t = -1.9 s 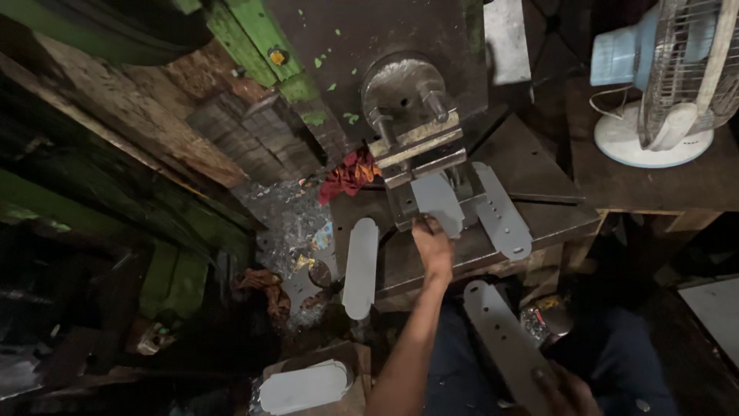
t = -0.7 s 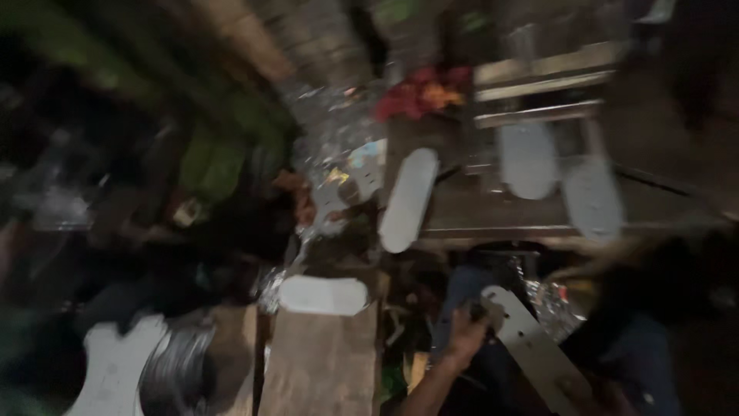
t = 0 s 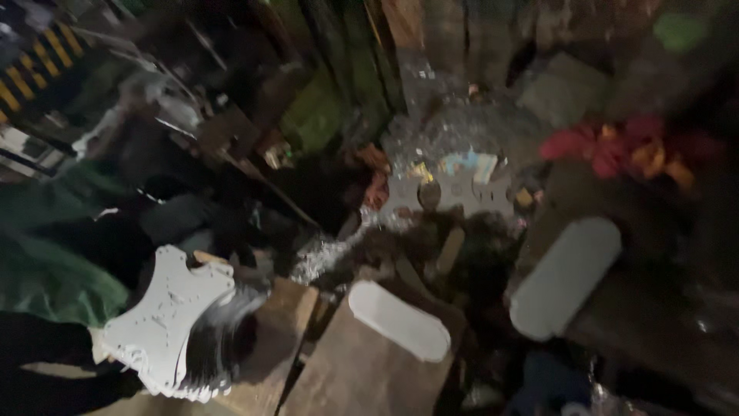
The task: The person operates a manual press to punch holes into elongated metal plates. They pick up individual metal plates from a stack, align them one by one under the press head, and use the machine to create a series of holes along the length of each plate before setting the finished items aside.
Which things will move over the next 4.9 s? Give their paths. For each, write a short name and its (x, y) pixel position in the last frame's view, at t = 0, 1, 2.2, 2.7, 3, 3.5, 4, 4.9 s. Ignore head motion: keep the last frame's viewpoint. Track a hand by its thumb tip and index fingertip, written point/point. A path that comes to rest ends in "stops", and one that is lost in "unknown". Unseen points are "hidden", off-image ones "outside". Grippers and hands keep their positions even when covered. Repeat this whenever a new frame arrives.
elongated grey metal plate: hidden (526, 349) (412, 269) (406, 192) (413, 184) (419, 193) (411, 192) (469, 286)
elongated grey metal plate: hidden hidden (429, 149) (475, 291) (490, 296) (511, 289) (501, 292) (408, 194)
left hand: (553, 352)/(529, 324) (501, 314)/(476, 297) (398, 320)/(389, 307) (403, 222)/(401, 220) (411, 205)/(422, 205) (414, 206)/(425, 207) (408, 285)/(419, 276) (402, 216)/(412, 214)
right hand: (574, 370)/(577, 356) (582, 314)/(592, 298) (440, 155)/(445, 169) (503, 305)/(497, 291) (509, 315)/(513, 306) (545, 318)/(544, 314) (556, 275)/(560, 239) (495, 317)/(494, 309)

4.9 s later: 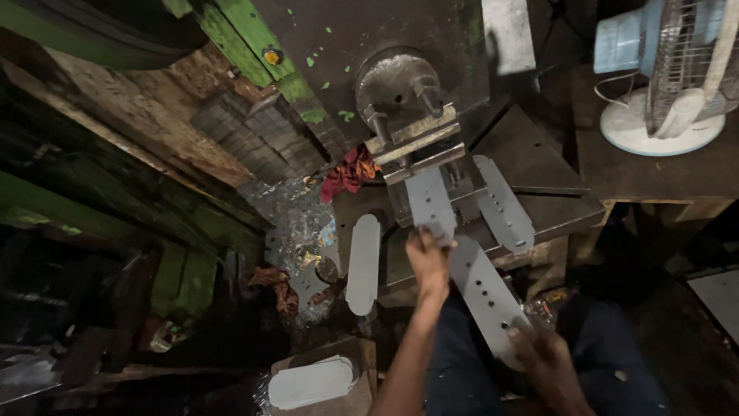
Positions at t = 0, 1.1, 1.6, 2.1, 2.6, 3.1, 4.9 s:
elongated grey metal plate: (490, 300) (506, 209) (502, 208) (502, 208) (502, 208) (502, 208) hidden
elongated grey metal plate: (431, 205) (446, 204) (446, 204) (446, 204) (437, 200) (513, 305) (507, 206)
elongated grey metal plate: (363, 265) (363, 265) (363, 265) (366, 254) (381, 265) (436, 200) (442, 202)
left hand: (424, 226)/(434, 225) (429, 256)/(435, 249) (384, 287)/(344, 277) (384, 291)/(356, 275) (361, 304)/(357, 293) (428, 214)/(432, 217) (383, 288)/(350, 276)
right hand: (515, 333)/(515, 326) (538, 230)/(524, 219) (508, 346)/(504, 333) (494, 343)/(495, 321) (446, 210)/(451, 215) (545, 331)/(548, 321) (525, 385)/(506, 367)

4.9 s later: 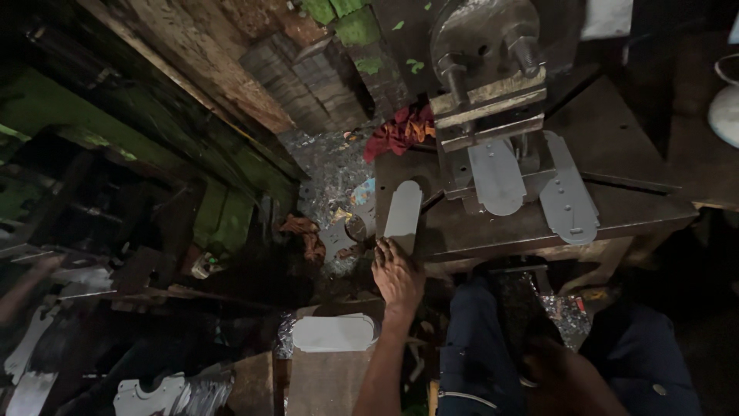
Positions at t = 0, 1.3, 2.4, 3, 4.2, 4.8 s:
elongated grey metal plate: (497, 177) (497, 177) (532, 281) (555, 308) (443, 277) (491, 180)
elongated grey metal plate: (401, 223) (385, 223) (477, 185) (501, 175) (499, 173) (554, 308)
left hand: (416, 256)/(385, 238) (396, 256)/(391, 249) (461, 216)/(465, 219) (488, 186)/(506, 199) (420, 317)/(421, 311) (481, 196)/(490, 197)
right hand: (544, 375)/(527, 354) (532, 351)/(521, 342) (562, 321)/(562, 312) (579, 361)/(589, 341) (508, 182)/(502, 203) (570, 349)/(577, 330)

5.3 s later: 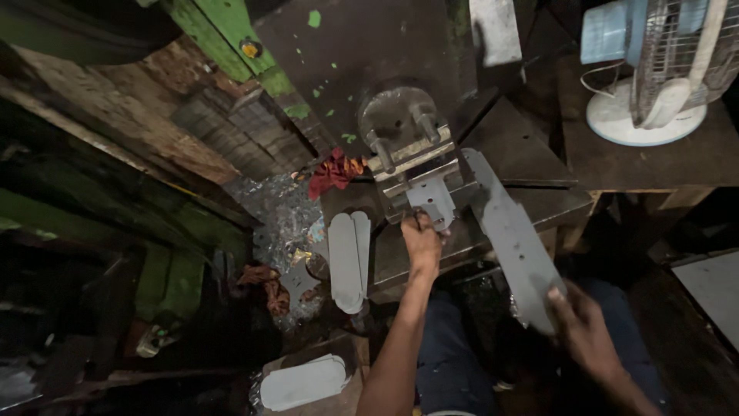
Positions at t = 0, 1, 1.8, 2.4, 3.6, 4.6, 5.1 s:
elongated grey metal plate: (431, 203) (427, 194) (442, 226) (518, 299) (494, 202) stops
elongated grey metal plate: (522, 260) (529, 308) (404, 267) (436, 195) (445, 202) (436, 198) (506, 302)
elongated grey metal plate: (344, 262) (344, 262) (344, 262) (344, 262) (342, 261) (361, 267) (432, 197)
left hand: (422, 209)/(433, 212) (439, 312)/(453, 308) (396, 305)/(404, 301) (430, 205)/(446, 212) (380, 277)/(336, 265) (357, 305)/(357, 294) (430, 211)/(441, 213)
right hand: (552, 290)/(556, 285) (570, 282)/(570, 249) (460, 250)/(458, 263) (550, 331)/(550, 324) (506, 335)/(503, 323) (446, 210)/(444, 215) (533, 326)/(538, 316)

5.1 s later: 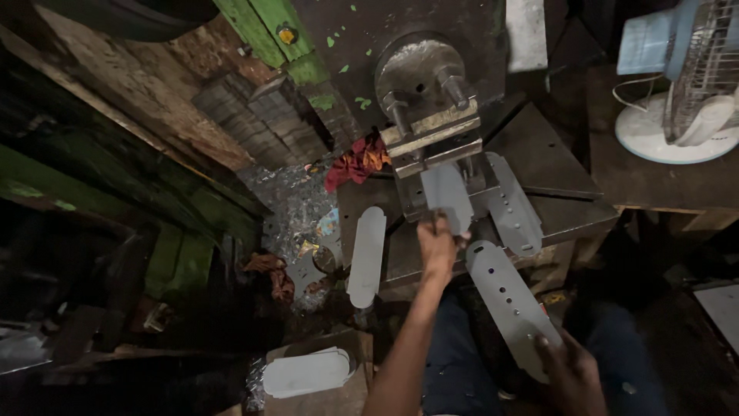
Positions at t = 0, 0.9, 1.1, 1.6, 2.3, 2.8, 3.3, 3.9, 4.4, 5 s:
elongated grey metal plate: (514, 310) (558, 237) (524, 215) (517, 201) stops
elongated grey metal plate: (447, 199) (453, 200) (450, 201) (450, 201) (446, 215) (506, 299) (524, 321) (530, 327) (530, 321) (483, 332)
elongated grey metal plate: (366, 257) (366, 257) (366, 257) (366, 257) (365, 244) (399, 237) (446, 198) stops
left hand: (441, 214)/(452, 216) (445, 205)/(460, 212) (442, 240)/(451, 237) (389, 282)/(347, 262) (380, 278)/(349, 263) (374, 270)/(378, 267) (437, 212)/(445, 211) (440, 213)/(453, 218) (428, 234)/(443, 235) (439, 366)/(442, 364)
right hand: (540, 336)/(546, 326) (585, 263)/(579, 257) (549, 222)/(553, 232) (494, 269)/(501, 268) (469, 239)/(464, 260) (539, 331)/(536, 321) (552, 365)/(559, 348) (557, 360)/(555, 345) (572, 352)/(574, 346) (513, 234)/(518, 236)

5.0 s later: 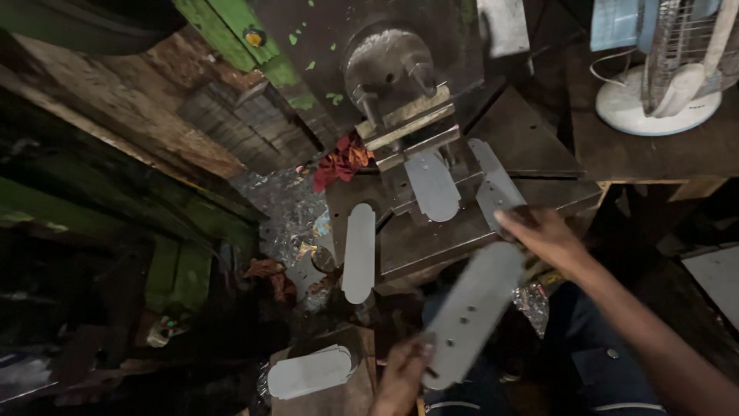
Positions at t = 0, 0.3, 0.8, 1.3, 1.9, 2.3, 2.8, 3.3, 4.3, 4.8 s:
elongated grey metal plate: (471, 315) (399, 274) (424, 189) (428, 185) (428, 183) (428, 183) (428, 183) (472, 259) (498, 192) (507, 192)
elongated grey metal plate: (433, 185) (426, 183) (501, 293) (515, 298) (538, 241) (538, 303) (442, 303) (415, 214) (431, 194) (431, 194)
left hand: (434, 351)/(437, 349) (382, 322)/(386, 316) (421, 212)/(427, 212) (425, 200)/(438, 208) (421, 249)/(430, 243) (438, 276)/(440, 275) (417, 343)/(411, 327) (406, 251)/(397, 249) (417, 219)/(435, 219) (381, 274)/(340, 258)
right hand: (496, 218)/(502, 219) (434, 195)/(436, 203) (530, 321)/(529, 311) (546, 322)/(549, 319) (574, 270)/(563, 267) (583, 293)/(572, 272) (466, 195)/(473, 201) (499, 292)/(495, 283) (525, 212)/(519, 205) (520, 341)/(518, 315)

